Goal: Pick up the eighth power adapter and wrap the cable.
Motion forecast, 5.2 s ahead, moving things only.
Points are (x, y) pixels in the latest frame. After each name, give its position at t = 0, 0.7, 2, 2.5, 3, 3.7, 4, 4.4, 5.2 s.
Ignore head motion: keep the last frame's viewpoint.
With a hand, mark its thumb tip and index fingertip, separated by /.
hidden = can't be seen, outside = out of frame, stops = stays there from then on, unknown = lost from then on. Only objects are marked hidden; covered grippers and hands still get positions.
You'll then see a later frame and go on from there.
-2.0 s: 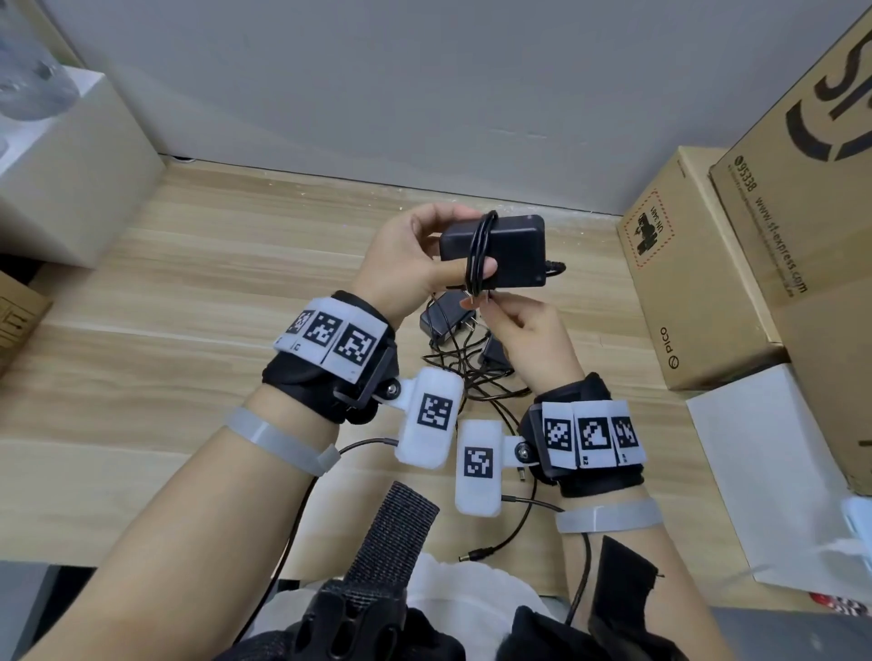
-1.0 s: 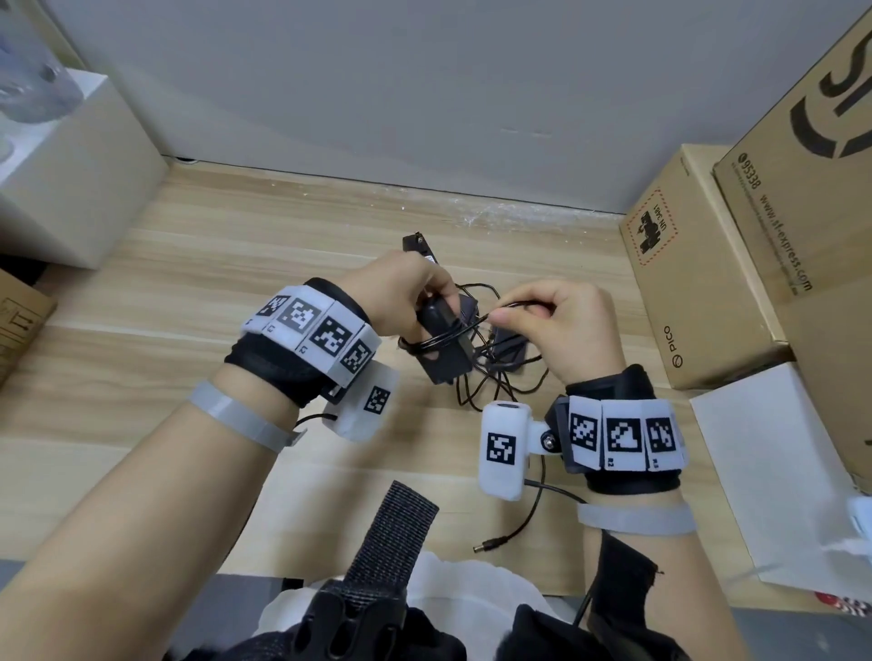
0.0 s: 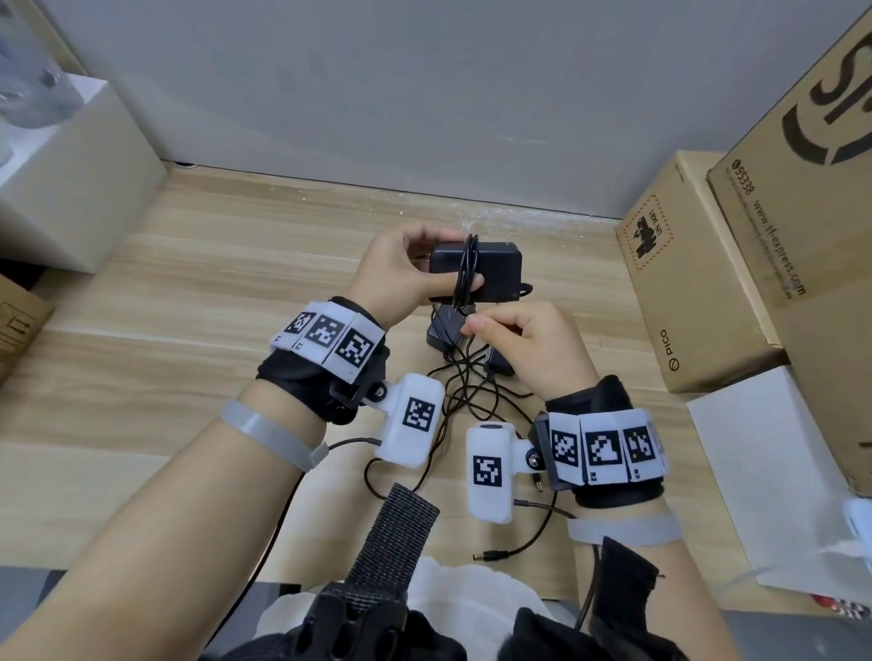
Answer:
black power adapter with cable: (476, 271) (462, 270) (481, 284) (484, 286) (470, 307) (488, 339) (474, 337) (457, 372) (128, 660)
left hand: (478, 284)/(465, 245) (469, 274)/(455, 231) (487, 295)/(497, 238) (489, 312)/(499, 246) (474, 322)/(471, 277) (480, 326)/(490, 304) (465, 305)/(482, 289) (459, 371)/(434, 333) (136, 636)/(156, 588)
right hand: (469, 316)/(458, 323) (505, 271)/(492, 265) (501, 277)/(502, 286) (489, 294)/(509, 268) (484, 298)/(489, 290) (534, 278)/(544, 281) (526, 282)/(536, 285) (491, 331)/(496, 334) (149, 587)/(155, 599)

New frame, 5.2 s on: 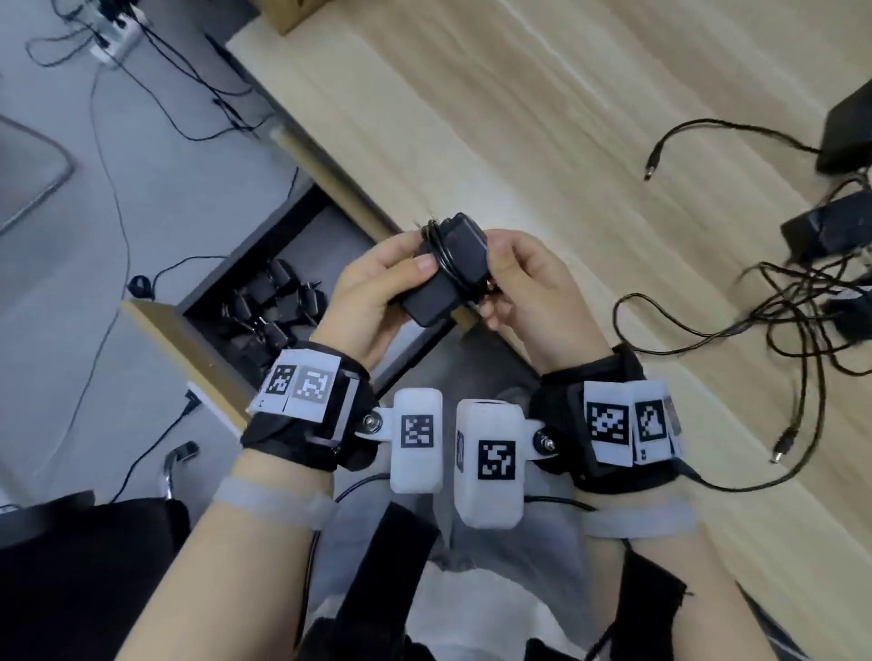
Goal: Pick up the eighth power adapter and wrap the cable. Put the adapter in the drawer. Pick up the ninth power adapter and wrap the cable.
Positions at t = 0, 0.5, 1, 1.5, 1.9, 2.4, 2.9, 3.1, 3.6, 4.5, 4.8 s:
black power adapter with cable: (444, 270) (324, 341) (362, 362) (361, 365) (335, 357) hidden hidden hidden hidden hidden hidden
black power adapter with cable: (852, 313) (852, 313) (852, 313) (852, 313) (852, 313) (852, 313) (843, 304) (838, 296) outside outside outside
black power adapter with cable: (828, 228) (828, 228) (828, 228) (828, 228) (828, 228) (828, 228) outside (867, 227) outside outside outside
left hand: (432, 260)/(450, 239) (292, 355)/(292, 335) (334, 383)/(346, 369) (337, 377)/(342, 370) (328, 297)/(339, 290) (708, 167)/(734, 159) outside (809, 283)/outside (847, 259)/outside outside unknown
right hand: (479, 227)/(467, 243) (328, 336)/(342, 331) (363, 352)/(377, 344) (374, 357)/(392, 350) (341, 296)/(338, 293) (810, 201)/(803, 185) outside (852, 280)/outside outside outside outside

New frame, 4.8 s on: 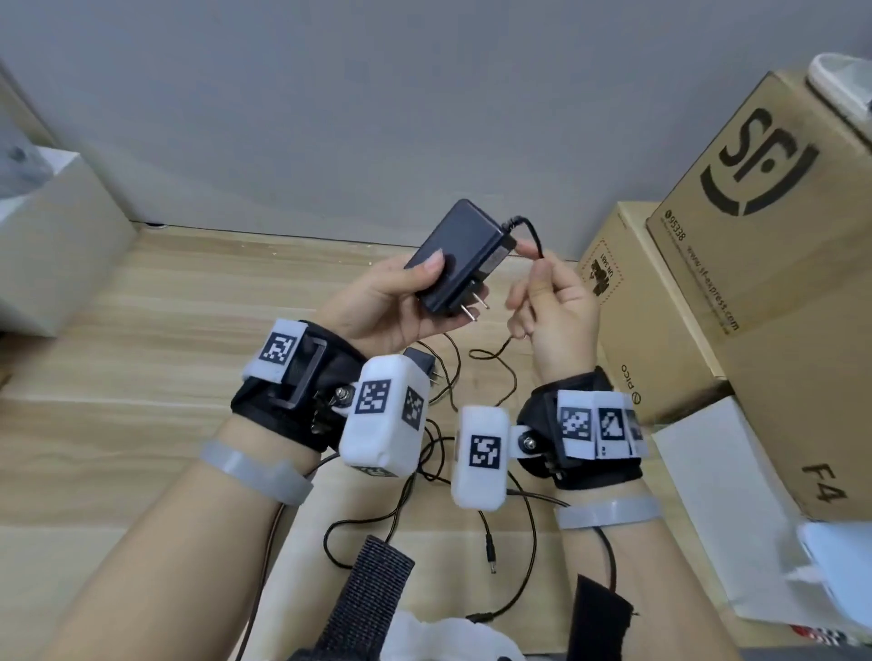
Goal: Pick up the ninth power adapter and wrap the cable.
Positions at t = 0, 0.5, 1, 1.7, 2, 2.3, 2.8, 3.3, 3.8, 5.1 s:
black power adapter with cable: (459, 255) (462, 273) (452, 289) (463, 320) (469, 275) (465, 270) (444, 285) (444, 354) (448, 260) (457, 287)
left hand: (457, 264)/(485, 265) (457, 284)/(446, 261) (458, 308)/(440, 277) (461, 332)/(470, 292) (464, 293)/(460, 256) (468, 280)/(457, 253) (446, 307)/(436, 271) (437, 372)/(448, 325) (450, 281)/(441, 246) (459, 313)/(456, 270)
right hand: (532, 259)/(513, 244) (460, 316)/(443, 334) (435, 323)/(429, 347) (481, 309)/(473, 302) (461, 310)/(477, 338) (457, 310)/(435, 326) (426, 330)/(422, 344) (450, 312)/(457, 310) (451, 310)/(433, 323) (458, 314)/(455, 347)

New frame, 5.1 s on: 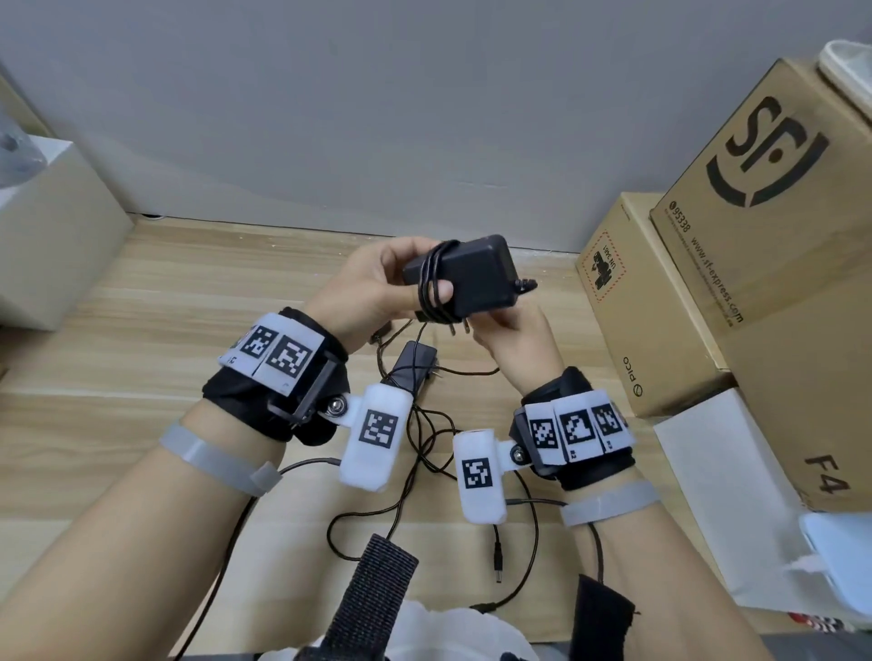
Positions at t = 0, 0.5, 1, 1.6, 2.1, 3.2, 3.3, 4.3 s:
black power adapter with cable: (463, 278) (437, 259) (441, 336) (451, 264) (430, 259) (447, 271) (448, 272) (448, 287)
left hand: (466, 304)/(462, 261) (442, 271)/(422, 243) (437, 349)/(441, 312) (454, 285)/(442, 249) (429, 265)/(407, 246) (437, 281)/(452, 229) (435, 284)/(453, 229) (450, 312)/(469, 240)
right hand: (462, 306)/(459, 339) (437, 325)/(421, 341) (440, 303)/(454, 304) (444, 315)/(437, 332) (458, 321)/(463, 309) (469, 265)/(452, 253) (463, 267)/(451, 264) (464, 275)/(452, 277)

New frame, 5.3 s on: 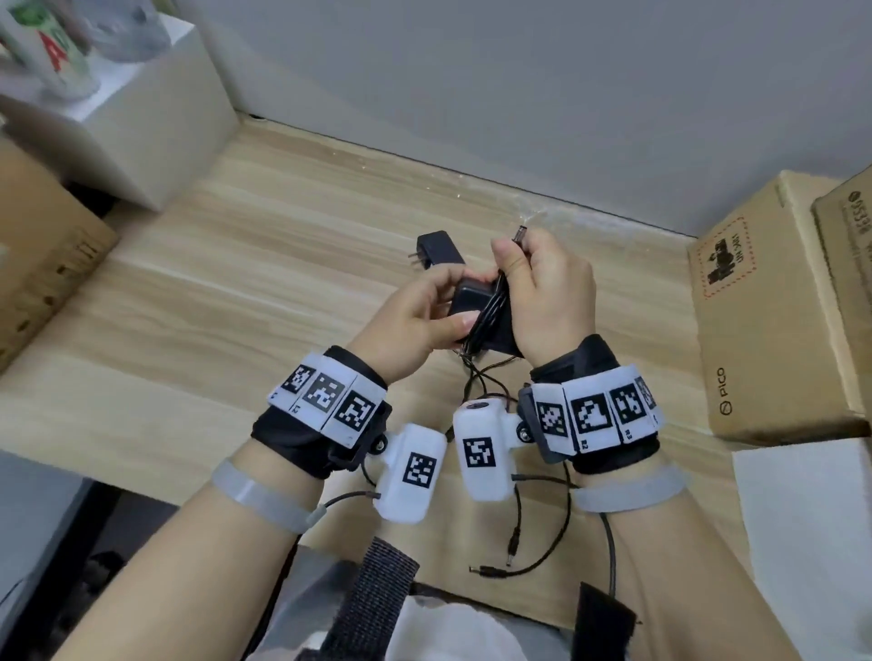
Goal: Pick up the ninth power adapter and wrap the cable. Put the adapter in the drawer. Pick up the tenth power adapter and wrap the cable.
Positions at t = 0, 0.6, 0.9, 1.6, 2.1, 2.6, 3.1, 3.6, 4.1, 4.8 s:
black power adapter with cable: (486, 316) (195, 452) (11, 571) (121, 542) (137, 525) (80, 548) hidden hidden hidden hidden
black power adapter with cable: (483, 324) (483, 324) (483, 324) (483, 324) (483, 324) (483, 324) (483, 324) (487, 323) (526, 314) (600, 193)
black power adapter with cable: (439, 252) (439, 252) (439, 252) (439, 252) (439, 252) (439, 252) (439, 252) (439, 252) (452, 250) (468, 280)
left hand: (471, 320)/(487, 282) (164, 430)/(154, 402) outside outside outside (17, 634)/outside (250, 368)/(252, 350) (478, 321)/(466, 305) (464, 315)/(469, 299) (579, 116)/(587, 182)
right hand: (496, 232)/(501, 260) (201, 381)/(206, 381) outside/(39, 528) (119, 534)/(139, 532) (134, 517)/(152, 519) (79, 559)/(86, 554) (345, 333)/(332, 324) (487, 317)/(503, 306) (518, 315)/(553, 293) (573, 212)/(599, 153)

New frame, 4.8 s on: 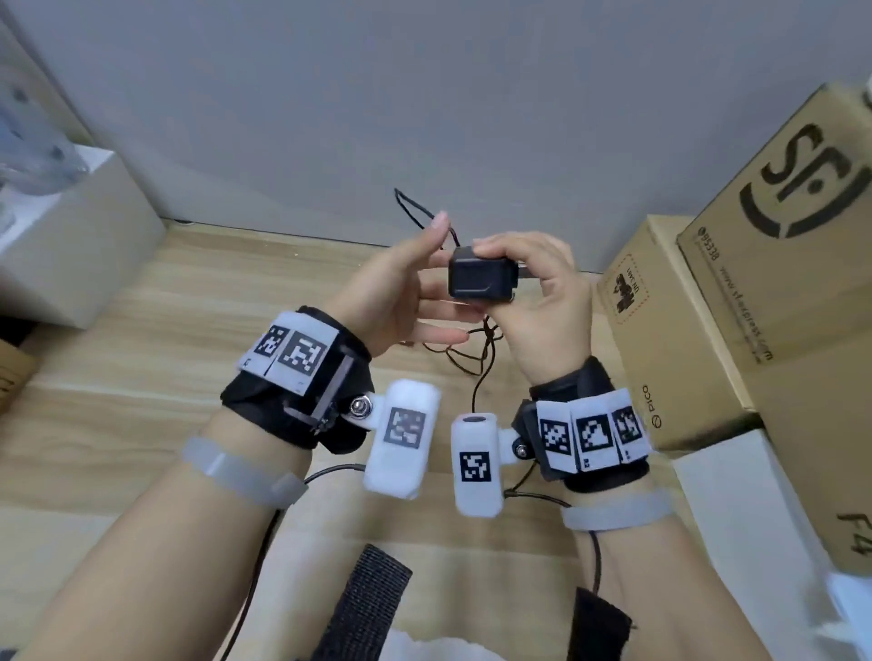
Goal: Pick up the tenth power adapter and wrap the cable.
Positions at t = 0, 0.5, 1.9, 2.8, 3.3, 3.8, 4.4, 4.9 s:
black power adapter with cable: (482, 277) (444, 262) (444, 273) (436, 314) (411, 279) (406, 281) (399, 288) (416, 316)
black power adapter with cable: (395, 352) (413, 389) stops
left hand: (454, 219)/(477, 264) (435, 245)/(459, 213) (445, 278)/(442, 251) (430, 329)/(463, 290) (397, 269)/(426, 276) (395, 259)/(411, 276) (383, 273)/(398, 282) (415, 302)/(426, 320)
right hand: (468, 291)/(475, 247) (482, 308)/(489, 209) (441, 332)/(438, 350) (473, 317)/(459, 314) (461, 360)/(466, 336) (497, 325)/(490, 333) (553, 343)/(540, 338) (530, 328)/(522, 327)

